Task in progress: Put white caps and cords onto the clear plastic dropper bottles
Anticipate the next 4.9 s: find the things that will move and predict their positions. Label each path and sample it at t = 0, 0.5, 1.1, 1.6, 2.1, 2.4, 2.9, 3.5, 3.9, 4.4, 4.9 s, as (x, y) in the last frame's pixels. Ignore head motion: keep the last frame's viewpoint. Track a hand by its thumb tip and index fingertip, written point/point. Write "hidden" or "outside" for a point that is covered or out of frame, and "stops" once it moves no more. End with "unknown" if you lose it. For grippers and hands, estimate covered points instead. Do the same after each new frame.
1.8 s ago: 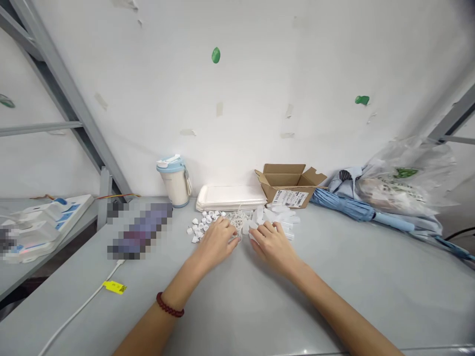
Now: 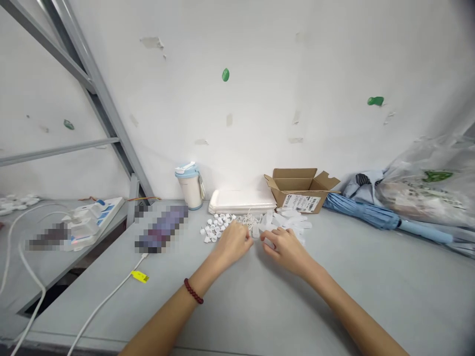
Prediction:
clear plastic dropper bottle: (267, 240) (267, 229) (269, 231) (267, 231) (267, 232) (256, 246) (237, 261) (227, 251) (224, 259) (227, 260) (228, 256)
thin white cord: hidden (236, 210) (241, 214) (249, 219) (246, 224) (229, 237) (221, 248) (218, 245) (221, 252) (222, 254) (224, 250)
left hand: (246, 233)/(246, 240) (236, 213)/(239, 217) (239, 215)/(242, 219) (245, 220)/(248, 224) (246, 224)/(246, 230) (228, 237)/(229, 244) (218, 253)/(221, 259) (209, 251)/(212, 257) (218, 255)/(223, 251) stops
right hand: (265, 240)/(262, 241) (267, 230)/(261, 224) (267, 232)/(261, 217) (267, 234)/(259, 217) (265, 232)/(259, 215) (254, 245)/(246, 226) (243, 264)/(233, 242) (235, 257)/(223, 243) (232, 266)/(219, 251) (231, 269)/(219, 253) (231, 262)/(226, 252)

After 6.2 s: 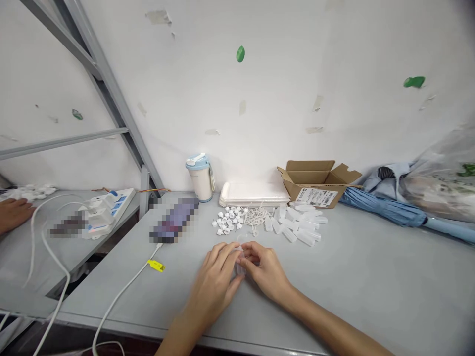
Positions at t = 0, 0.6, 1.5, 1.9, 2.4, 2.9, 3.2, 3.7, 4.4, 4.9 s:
clear plastic dropper bottle: (240, 256) (216, 260) (218, 262) (218, 257) (218, 257) (219, 254) stops
thin white cord: (240, 248) (221, 249) (221, 250) (221, 244) (221, 242) hidden hidden hidden hidden hidden
thin white cord: hidden hidden hidden hidden hidden hidden hidden hidden (253, 206) (256, 195)
left hand: (237, 271)/(244, 254) (214, 269)/(223, 249) (213, 269)/(222, 247) (213, 270)/(221, 241) (217, 270)/(221, 241) (242, 244)/(247, 229) (254, 238)/(258, 230) (247, 221)/(251, 221) (253, 208)/(255, 208) (254, 205)/(256, 204)
right hand: (239, 257)/(236, 251) (227, 285)/(221, 256) (227, 286)/(221, 258) (228, 286)/(220, 257) (247, 260)/(240, 252) (277, 225)/(270, 220) (268, 233)/(263, 222) (271, 228)/(266, 225) (282, 216)/(281, 212) (277, 222)/(282, 223)

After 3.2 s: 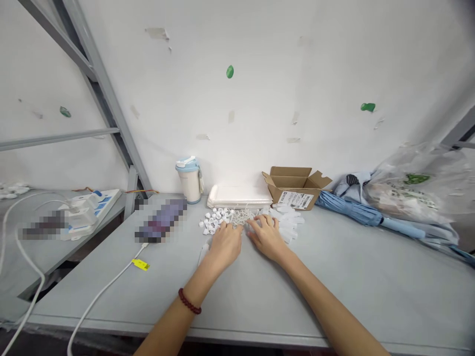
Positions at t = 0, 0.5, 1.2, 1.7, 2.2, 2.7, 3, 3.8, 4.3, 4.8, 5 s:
clear plastic dropper bottle: hidden hidden (261, 216) (255, 218) (252, 224) (248, 224) (243, 228) (246, 225) (248, 226) (248, 225) (251, 223)
thin white cord: hidden hidden (238, 207) (242, 197) (234, 214) (243, 216) (243, 217) (244, 216) (248, 219) (249, 215) (251, 212)
left hand: (238, 237)/(243, 230) (233, 221)/(237, 221) (238, 209)/(240, 209) (240, 206)/(242, 205) (231, 216)/(232, 213) (242, 218)/(242, 217) (242, 219)/(242, 216) (241, 223)/(245, 216) (243, 226)/(251, 219) (245, 226)/(249, 221) (246, 226)/(253, 218)
right hand: (252, 232)/(247, 223) (255, 229)/(250, 225) (264, 217)/(264, 213) (258, 220)/(263, 222) (252, 228)/(251, 228) (250, 226)/(255, 226) (244, 231)/(246, 228) (247, 231)/(247, 222) (247, 231)/(244, 217) (247, 231)/(249, 222) (249, 227)/(251, 220)

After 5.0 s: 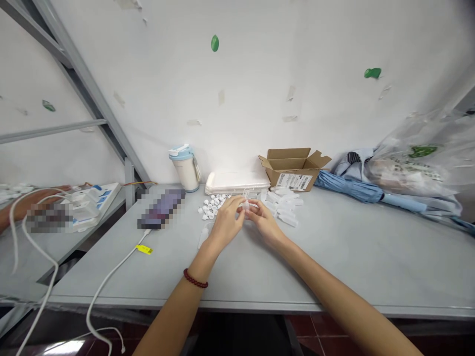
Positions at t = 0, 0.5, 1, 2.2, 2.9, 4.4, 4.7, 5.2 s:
clear plastic dropper bottle: (246, 207) (236, 220) (222, 239) (215, 239) stops
thin white cord: (246, 196) (237, 211) hidden hidden hidden hidden hidden hidden
left hand: (242, 210)/(248, 202) (236, 226)/(240, 212) (218, 248)/(225, 231) (210, 253)/(215, 227) (211, 248)/(213, 225) (210, 256)/(211, 232) (212, 258)/(210, 233) (211, 251)/(207, 232)
right hand: (244, 211)/(246, 204) (238, 216)/(232, 213) (218, 248)/(217, 230) (214, 255)/(215, 232) (211, 266)/(210, 227) (214, 256)/(215, 234) (215, 251)/(216, 235) (212, 251)/(213, 234)

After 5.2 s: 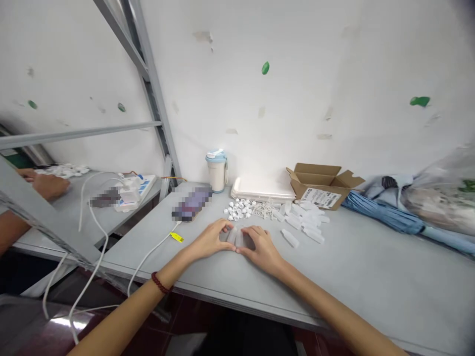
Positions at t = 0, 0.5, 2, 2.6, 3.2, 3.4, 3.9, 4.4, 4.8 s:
clear plastic dropper bottle: (290, 238) (290, 238) hidden (289, 234) (286, 227) (287, 224) (286, 224) (288, 221) (284, 225)
thin white cord: hidden hidden hidden hidden hidden (263, 200) (262, 201) (266, 191) (266, 194)
left hand: (238, 249)/(234, 230) (234, 246)/(232, 224) (239, 213)/(239, 212) (252, 207)/(261, 208) (251, 201)/(260, 196) (258, 199)/(263, 199) (258, 199)/(262, 205) (266, 187)/(262, 189) (267, 190)/(262, 195)
right hand: (238, 249)/(239, 233) (235, 245)/(239, 230) (277, 227)/(279, 225) (282, 235)/(288, 230) (287, 231)/(286, 224) (287, 228)/(287, 221) (285, 225)/(285, 221) (286, 222)/(289, 221) (282, 225)/(283, 224)

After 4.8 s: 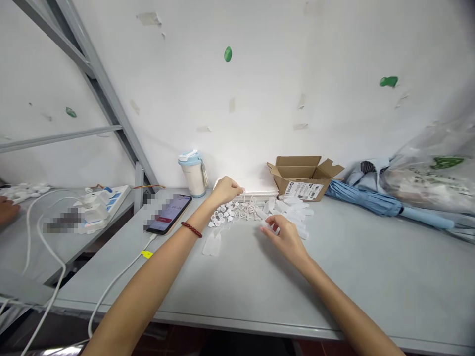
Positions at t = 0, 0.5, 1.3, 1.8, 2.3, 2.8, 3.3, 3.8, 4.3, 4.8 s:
clear plastic dropper bottle: (267, 225) (266, 223) (264, 225) (261, 216) (248, 202) (255, 203) (263, 205) (270, 206) (267, 203) (255, 212)
thin white cord: (245, 196) (244, 189) (236, 202) (244, 201) (237, 196) (239, 198) (234, 200) (242, 203) (249, 207) (249, 209)
left hand: (245, 191)/(240, 198) (242, 187)/(242, 189) (236, 200)/(238, 201) (242, 202)/(244, 204) (234, 199)/(237, 202) (235, 201)/(236, 203) (233, 201)/(233, 203) (239, 206)/(241, 208) (246, 210)/(248, 212) (250, 207)/(253, 210)
right hand: (264, 227)/(265, 226) (262, 224)/(265, 222) (259, 225)/(262, 223) (253, 217)/(254, 198) (241, 207)/(242, 204) (252, 197)/(249, 195) (255, 198)/(253, 191) (267, 206)/(261, 196) (264, 207)/(261, 198) (254, 216)/(252, 203)

